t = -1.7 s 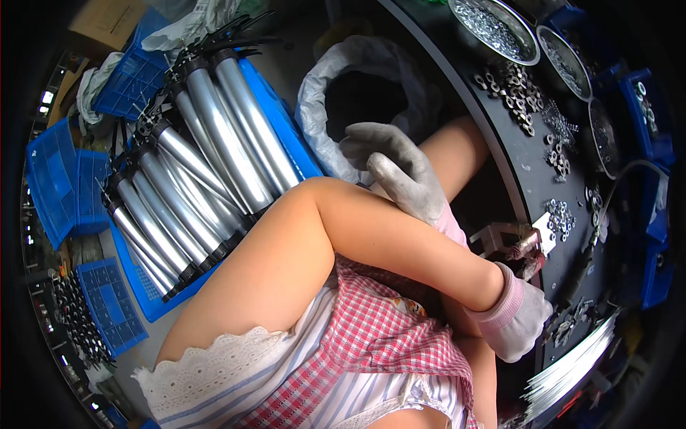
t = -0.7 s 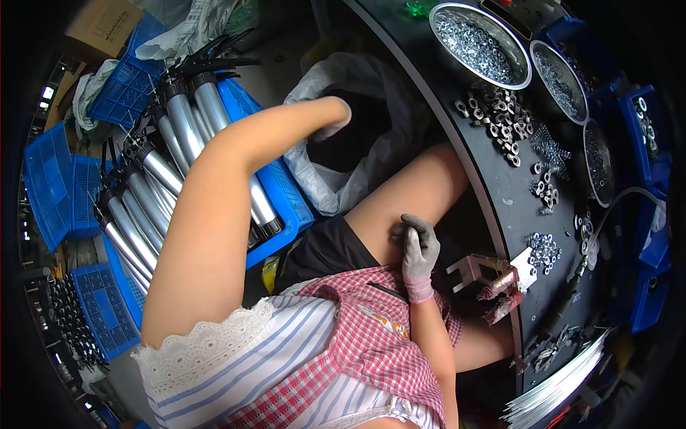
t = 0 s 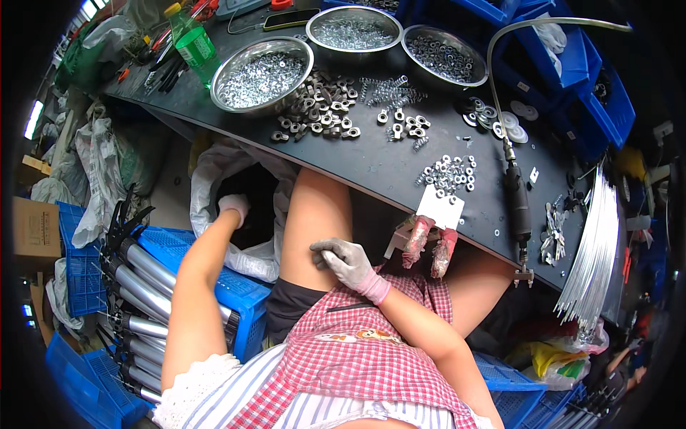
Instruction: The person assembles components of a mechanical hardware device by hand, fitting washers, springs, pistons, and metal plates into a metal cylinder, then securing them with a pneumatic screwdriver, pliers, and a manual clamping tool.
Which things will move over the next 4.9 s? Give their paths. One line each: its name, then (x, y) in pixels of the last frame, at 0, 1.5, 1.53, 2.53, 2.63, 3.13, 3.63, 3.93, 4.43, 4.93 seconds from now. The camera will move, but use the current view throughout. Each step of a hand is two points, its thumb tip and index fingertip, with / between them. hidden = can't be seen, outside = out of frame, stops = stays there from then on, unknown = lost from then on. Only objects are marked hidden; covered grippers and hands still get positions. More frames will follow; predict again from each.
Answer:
black caulking gun handle: hidden (266, 232) (266, 232) (430, 192) (440, 194) (404, 216) (404, 204) (444, 197) (433, 201) (397, 225)
small coil spring: (421, 140) hidden hidden (433, 205) (441, 208) (388, 241) (389, 224) (432, 211) hidden hidden
flat metal release plate: hidden hidden hidden hidden hidden hidden (572, 253) (454, 259) (433, 260) (410, 258)
left hand: (245, 208)/(240, 208) (243, 224)/(252, 205) (243, 224)/(255, 205) (429, 228)/(434, 202) (438, 228)/(442, 206) (389, 241)/(404, 233) (394, 231)/(405, 216) (430, 227)/(441, 212) (420, 231)/(433, 217) (387, 278)/(397, 236)
right hand: (324, 254)/(312, 251) (392, 140)/(389, 120) (391, 140)/(389, 120) (452, 221)/(441, 213) (461, 221)/(451, 214) (548, 249)/(551, 243) (563, 259)/(568, 258) (461, 271)/(482, 206) (444, 255)/(478, 189) (420, 238)/(468, 171)

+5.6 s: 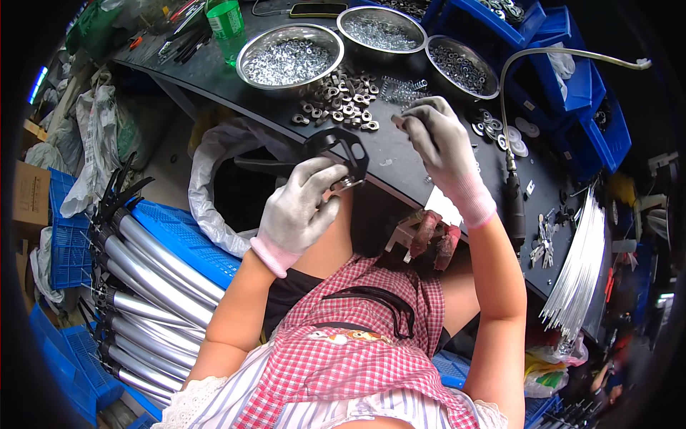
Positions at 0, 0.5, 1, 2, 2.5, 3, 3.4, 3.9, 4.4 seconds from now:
black caulking gun handle: (327, 159) (423, 161) (467, 179) (437, 227) (425, 227) (448, 241) (451, 251) (449, 257) (473, 254)
flat metal release plate: (345, 184) (437, 208) (468, 223) (427, 249) (414, 258) (421, 220) (431, 234) (431, 235) (482, 236)
small metal push block: (399, 121) hidden hidden hidden hidden (469, 228) (477, 248) (471, 256) hidden
long steel rod: hidden hidden hidden hidden (561, 282) (491, 278) (499, 287) (491, 287) (538, 192)
left hand: (331, 200)/(336, 165) (412, 211)/(459, 174) (444, 227)/(487, 190) (415, 246)/(453, 221) (398, 259)/(427, 212) (403, 215)/(454, 213) (421, 221)/(459, 227) (422, 219)/(453, 241) (485, 235)/(484, 226)
right hand: (402, 130)/(406, 124) (463, 187)/(473, 186) (480, 206)/(485, 198) (562, 262)/(563, 261) (557, 303)/(543, 283) (507, 317)/(511, 302) (516, 308)/(522, 295) (515, 312)/(514, 297) (493, 256)/(499, 247)

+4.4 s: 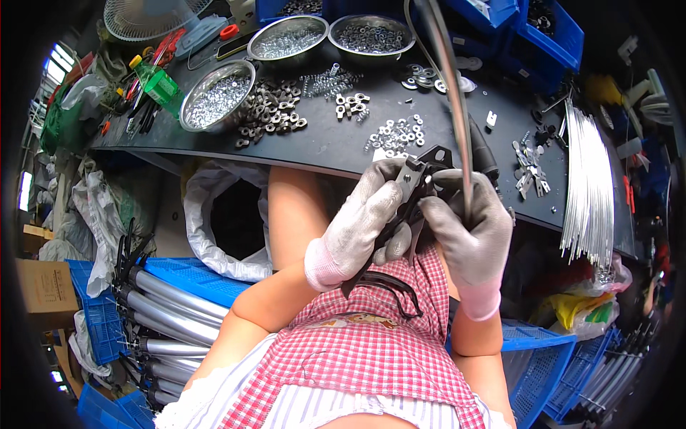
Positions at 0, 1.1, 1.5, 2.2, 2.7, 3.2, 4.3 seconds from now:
black caulking gun handle: (405, 204) (400, 191) (395, 191) (388, 193) (391, 190) (387, 187) (352, 187)
flat metal release plate: (407, 182) (387, 186) (385, 188) (376, 188) (377, 189) (373, 189) (320, 174)
long steel rod: (459, 113) (461, 96) (445, 96) (432, 100) (436, 93) (393, 87) (472, 226)
left hand: (399, 179)/(415, 172) (382, 190)/(382, 156) (376, 196)/(390, 166) (367, 191)/(395, 172) (370, 194)/(394, 174) (366, 193)/(391, 175) (302, 164)/(362, 167)
right hand: (434, 200)/(441, 188) (413, 180)/(409, 187) (408, 180)/(406, 183) (407, 181)/(403, 189) (407, 175)/(404, 187) (402, 181)/(403, 182) (505, 256)/(505, 238)

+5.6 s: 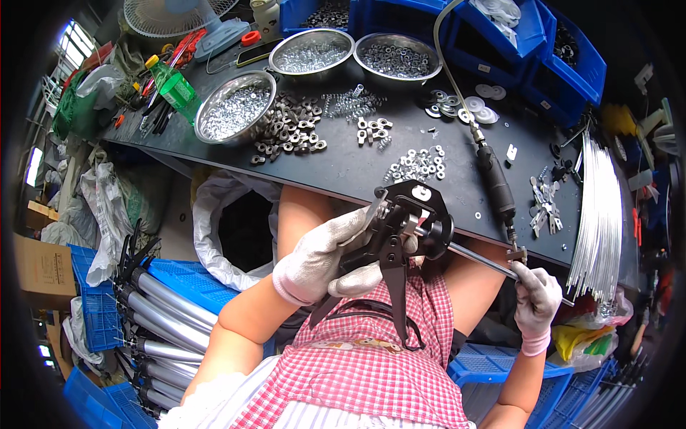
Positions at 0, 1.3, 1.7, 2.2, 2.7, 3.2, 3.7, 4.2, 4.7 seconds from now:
black caulking gun handle: (394, 236) (393, 241) (400, 254) (394, 254) (407, 271) (254, 227) (269, 217) (280, 218) (287, 235)
flat metal release plate: (370, 218) (371, 225) (379, 238) (372, 238) hidden hidden hidden hidden hidden
small metal push block: (411, 225) (409, 233) (416, 249) (411, 247) hidden hidden hidden hidden hidden
long steel rod: (493, 265) (498, 263) (495, 273) (476, 278) (422, 269) (400, 271) (418, 255) (431, 247) (433, 257)
left hand: (360, 202)/(409, 221) (366, 208)/(413, 224) (372, 222)/(418, 238) (365, 225)/(413, 239) (380, 251)/(414, 268) (242, 223)/(242, 201) (258, 225)/(267, 200) (269, 242)/(268, 210) (315, 232)/(318, 211)
right hand: (520, 283)/(517, 265) (526, 279)/(520, 263) (514, 288)/(505, 271) (494, 299)/(483, 282) (438, 289)/(444, 276) (534, 302)/(506, 299) (542, 275)/(511, 279) (549, 262)/(520, 266) (529, 274)/(508, 273)

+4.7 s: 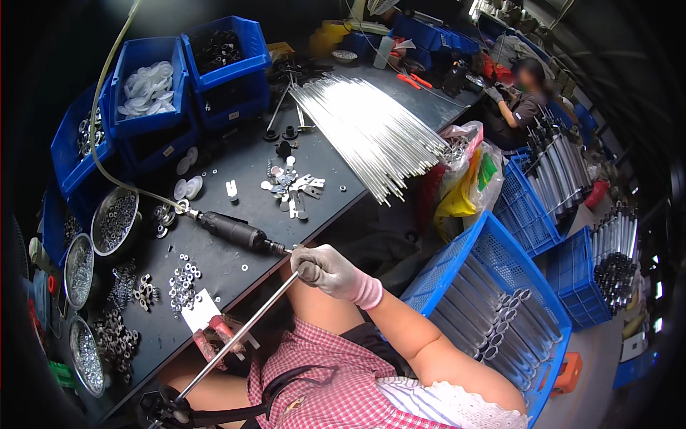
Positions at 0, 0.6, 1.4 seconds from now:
long steel rod: (236, 339) (238, 332) (209, 359)
left hand: (181, 394)/(168, 381) (167, 386)/(157, 371) (156, 422)/(161, 397)
right hand: (301, 270)/(304, 277) (301, 268)/(293, 274) (306, 238)/(312, 252)

